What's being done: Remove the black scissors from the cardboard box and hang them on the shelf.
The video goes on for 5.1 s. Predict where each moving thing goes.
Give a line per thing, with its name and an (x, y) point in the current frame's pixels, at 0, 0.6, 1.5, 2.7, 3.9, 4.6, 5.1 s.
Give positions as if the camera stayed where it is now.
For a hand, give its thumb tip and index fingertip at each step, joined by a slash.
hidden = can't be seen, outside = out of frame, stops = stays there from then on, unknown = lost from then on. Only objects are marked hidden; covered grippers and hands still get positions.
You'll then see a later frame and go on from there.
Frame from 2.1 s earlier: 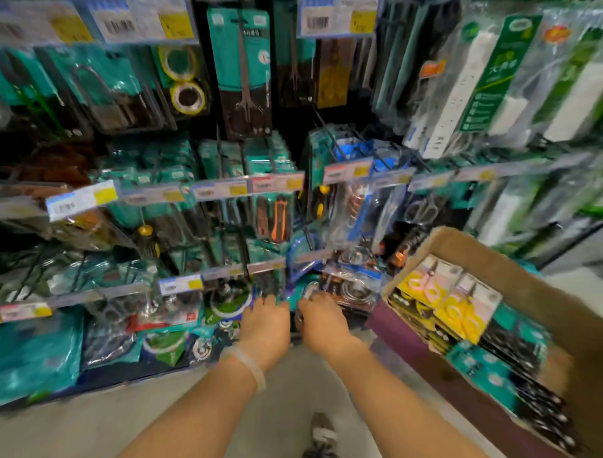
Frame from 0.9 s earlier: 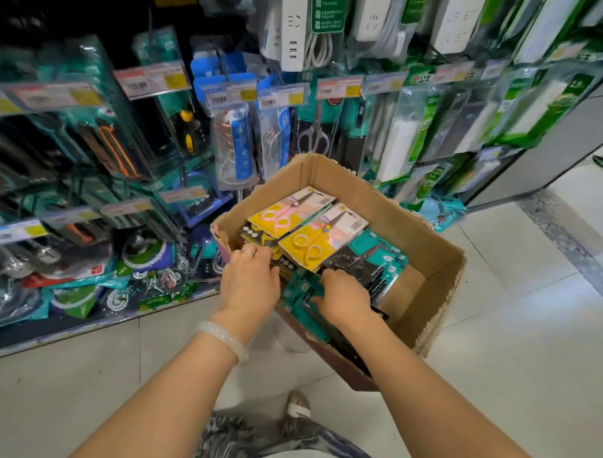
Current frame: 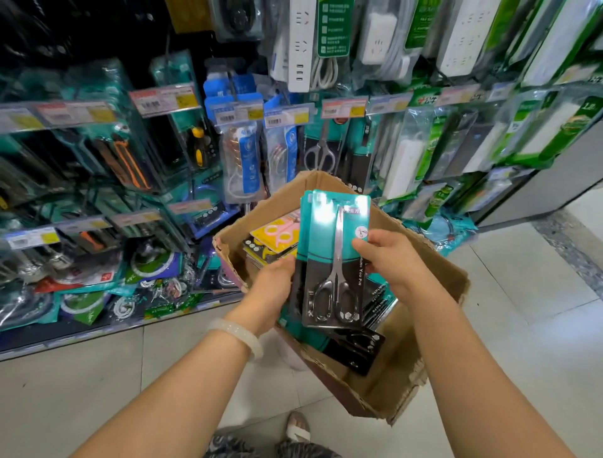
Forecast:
black scissors in teal pack: (336, 260) (334, 295) (174, 186) outside outside hidden hidden
black scissors in teal pack: (301, 260) (314, 266) (134, 184) outside outside outside outside
left hand: (294, 257)/(314, 264) (301, 279)/(302, 282) (152, 200)/(160, 197) outside outside outside outside
right hand: (352, 242)/(346, 244) (348, 281)/(346, 284) (206, 202)/(212, 212) (6, 39)/(4, 49) outside outside outside

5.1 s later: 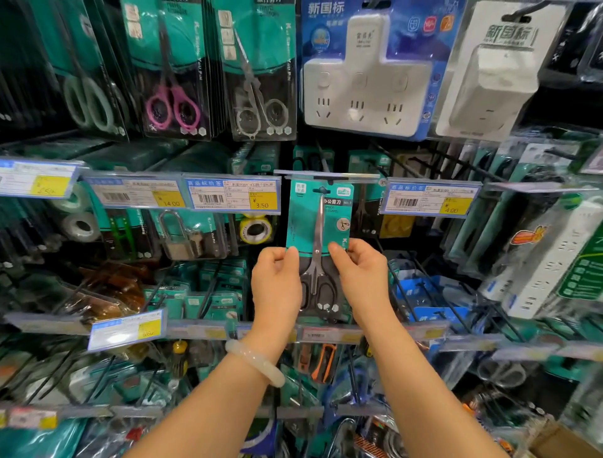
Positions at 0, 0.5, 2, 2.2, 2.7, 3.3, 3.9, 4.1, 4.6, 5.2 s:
black scissors in teal pack: (318, 247) (318, 223) (309, 232) stops
left hand: (291, 245)/(294, 254) (300, 253)/(278, 243) outside outside outside outside outside outside outside outside
right hand: (331, 242)/(328, 248) (333, 242)/(347, 235) outside outside outside outside outside outside outside outside

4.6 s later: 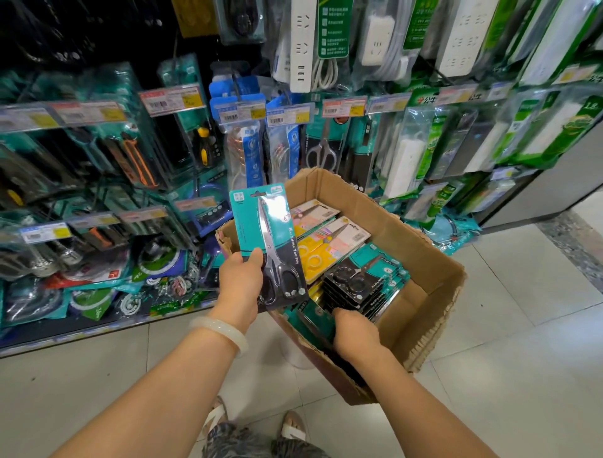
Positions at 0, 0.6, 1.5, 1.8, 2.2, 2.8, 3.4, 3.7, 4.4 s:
black scissors in teal pack: (269, 246) (263, 221) (75, 172) (34, 123) outside outside outside outside outside
black scissors in teal pack: (318, 330) (330, 226) (119, 147) (59, 94) (28, 69) outside outside outside hidden
left hand: (257, 249)/(260, 250) (250, 225)/(258, 226) (56, 176)/(67, 187) (4, 121)/(27, 136) outside outside outside outside outside
right hand: (342, 331)/(332, 318) (340, 234)/(337, 226) (156, 159)/(152, 152) (106, 110)/(100, 106) (80, 91)/(66, 82) outside (34, 11)/(31, 11) (31, 12)/(62, 3) outside

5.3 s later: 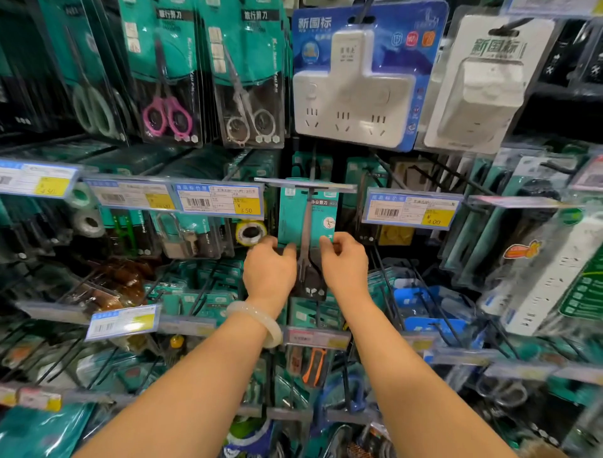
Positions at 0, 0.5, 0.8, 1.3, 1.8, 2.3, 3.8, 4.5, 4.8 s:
left hand: (293, 240)/(283, 245) (309, 344)/(309, 324) outside/(331, 438) outside outside outside outside outside outside
right hand: (324, 233)/(323, 240) (328, 349)/(326, 330) outside/(354, 457) outside outside outside outside outside outside

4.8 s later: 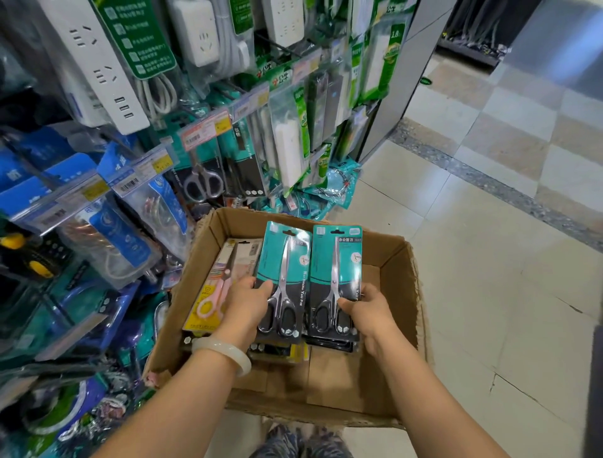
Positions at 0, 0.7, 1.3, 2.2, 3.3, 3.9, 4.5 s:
black scissors in teal pack: (283, 281) (230, 278) outside outside outside outside outside
black scissors in teal pack: (335, 283) (294, 257) (86, 370) outside outside outside outside
left hand: (271, 280)/(272, 276) (209, 290)/(218, 291) outside outside outside outside outside
right hand: (338, 300)/(340, 285) (295, 274)/(298, 246) (133, 373)/(105, 339) outside outside outside outside

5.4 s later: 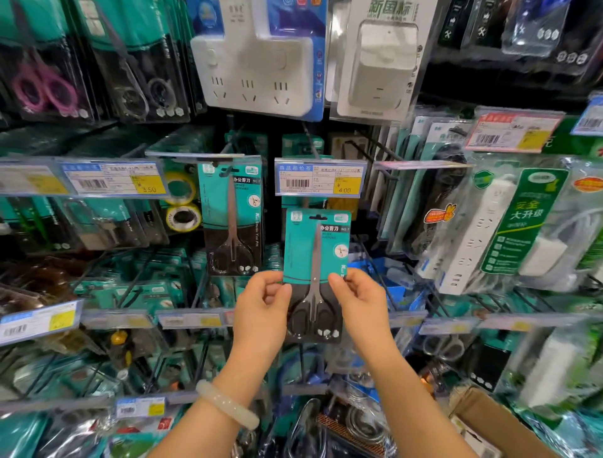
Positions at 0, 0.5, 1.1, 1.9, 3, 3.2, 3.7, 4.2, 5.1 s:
black scissors in teal pack: (316, 276) (313, 245) (308, 222) (304, 218) hidden hidden hidden hidden hidden
left hand: (286, 283)/(290, 276) (285, 248)/(285, 241) (290, 234)/(280, 211) (382, 344)/(388, 318) outside outside outside outside outside
right hand: (329, 274)/(324, 279) (328, 237)/(321, 239) (323, 213)/(330, 227) (392, 354)/(395, 343) outside outside outside outside outside

